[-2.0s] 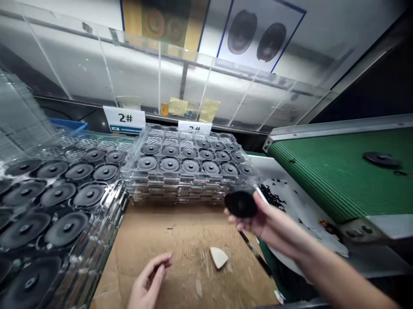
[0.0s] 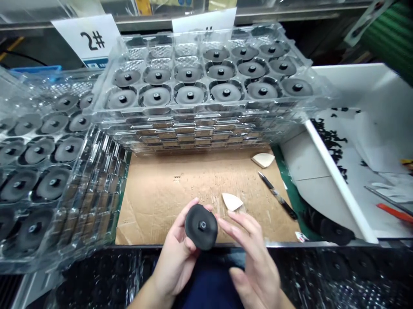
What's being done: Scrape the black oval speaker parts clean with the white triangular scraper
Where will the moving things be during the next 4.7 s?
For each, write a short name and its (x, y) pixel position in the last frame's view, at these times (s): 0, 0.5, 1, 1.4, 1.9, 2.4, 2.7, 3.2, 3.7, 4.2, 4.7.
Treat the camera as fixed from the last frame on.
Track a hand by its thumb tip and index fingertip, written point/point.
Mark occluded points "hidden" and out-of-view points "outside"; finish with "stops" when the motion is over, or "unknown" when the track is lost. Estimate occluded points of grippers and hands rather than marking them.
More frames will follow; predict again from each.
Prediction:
black oval speaker part: (201, 227) (198, 213) (202, 225) (205, 239) (212, 257) (214, 263) (203, 244) (198, 235) (194, 234) (200, 232) (205, 256)
white triangular scraper: (232, 202) (230, 199) (208, 247) (211, 268) (215, 226) (222, 215) (222, 227) (209, 226) (204, 252) (194, 263) (229, 261)
left hand: (192, 240)/(196, 203) (190, 216)/(195, 199) (206, 234)/(202, 208) (209, 255)/(204, 215) (213, 257)/(210, 222) (219, 265)/(222, 238) (185, 250)/(204, 217) (197, 248)/(187, 207) (196, 261)/(185, 210) (196, 259)/(190, 213) (194, 276)/(200, 222)
right hand: (228, 272)/(221, 232) (230, 206)/(230, 194) (210, 243)/(195, 238) (210, 260)/(194, 261) (233, 245)/(215, 242) (228, 220)/(213, 206) (223, 229)/(217, 220) (222, 231)/(210, 212) (214, 256)/(196, 243) (214, 282)/(191, 259) (240, 264)/(217, 253)

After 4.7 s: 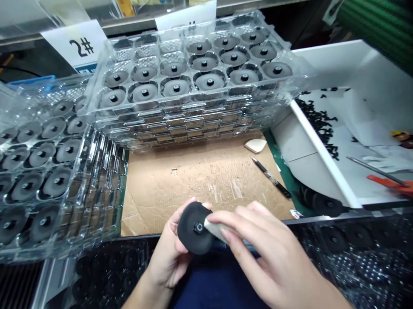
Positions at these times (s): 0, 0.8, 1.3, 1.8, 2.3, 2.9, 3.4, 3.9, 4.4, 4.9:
black oval speaker part: (196, 228) (198, 247) (196, 254) (188, 222) (184, 225) (190, 250) outside (192, 287) (199, 273) (199, 292)
white triangular scraper: (216, 228) (218, 216) (193, 237) (164, 243) (211, 219) (166, 254) (174, 296) (238, 237) (204, 265) (218, 265)
left hand: (185, 241)/(193, 202) (187, 253)/(200, 218) (197, 246)/(209, 224) (178, 233)/(185, 215) (172, 233)/(182, 201) (192, 267)/(193, 228) outside/(196, 259) (172, 307)/(195, 242) (197, 278)/(201, 238) (201, 286)/(208, 241)
right hand: (226, 230)/(205, 223) (229, 221)/(213, 208) (206, 240)/(182, 248) (188, 243)/(165, 241) (211, 217)/(204, 213) (193, 281)/(172, 264) outside/(173, 308) (241, 237)/(231, 222) (217, 273)/(192, 269) (213, 280)/(182, 289)

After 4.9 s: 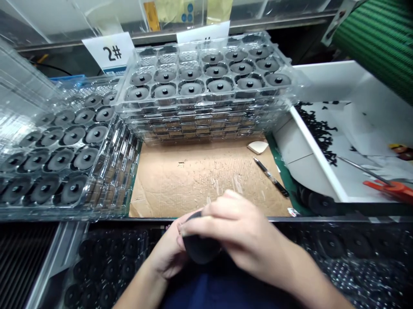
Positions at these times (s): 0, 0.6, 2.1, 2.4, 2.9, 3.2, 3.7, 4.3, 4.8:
black oval speaker part: (201, 243) (191, 216) (203, 230) (194, 226) (202, 225) (204, 230) (191, 213) (194, 213) (200, 222)
white triangular scraper: (218, 226) (229, 230) (198, 201) (215, 209) (208, 209) (208, 214) (219, 245) (186, 228) (218, 226)
left hand: (204, 235)/(211, 211) (182, 230)/(190, 195) (208, 235)/(210, 205) (195, 230)/(197, 202) (200, 233)/(204, 205) (198, 230)/(211, 212) (180, 224)/(189, 193) (191, 226)/(194, 201) (189, 234)/(198, 200)
right hand: (214, 228)/(188, 235) (230, 226)/(220, 218) (221, 205)/(201, 206) (222, 205)/(214, 199) (213, 210)/(195, 212) (215, 210)/(196, 216) (220, 238)/(209, 236) (201, 234)/(181, 223) (231, 228)/(210, 219)

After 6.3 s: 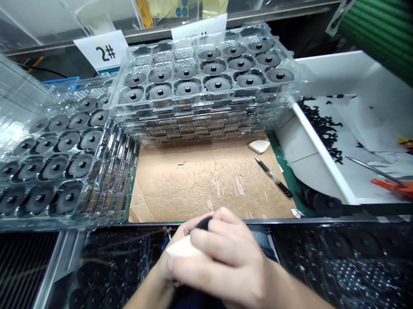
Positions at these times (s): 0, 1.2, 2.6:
black oval speaker part: (203, 226) (185, 214) (219, 247)
white triangular scraper: (184, 250) (219, 203) (230, 205)
left hand: (206, 235)/(212, 214) (172, 220)/(182, 191) (224, 272)/(198, 196)
right hand: (208, 236)/(186, 238) (225, 200)/(219, 193) (228, 254)/(231, 251)

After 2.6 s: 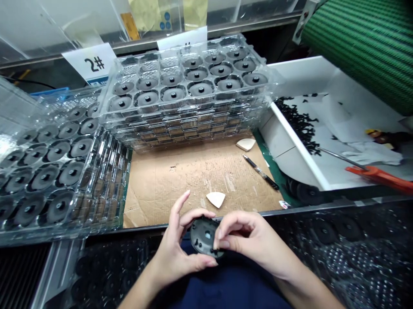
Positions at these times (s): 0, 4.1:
black oval speaker part: (207, 238) (191, 261)
right hand: (214, 244)/(218, 240) (195, 302)/(173, 241)

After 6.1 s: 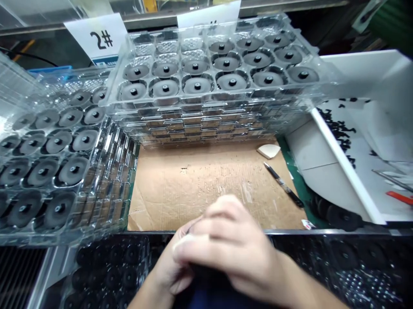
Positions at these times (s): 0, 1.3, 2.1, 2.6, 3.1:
black oval speaker part: (205, 271) (200, 256) (209, 263) (222, 270) (220, 277)
white triangular scraper: (183, 245) hidden (231, 243) (229, 245) hidden
left hand: (197, 246)/(212, 222) (211, 255)/(206, 216) (203, 272)/(212, 228) (214, 278)/(225, 236) (212, 285)/(221, 239)
right hand: (212, 230)/(191, 234) (216, 261)/(193, 241) (237, 233)/(225, 224) (233, 254)/(210, 252) (223, 264)/(199, 266)

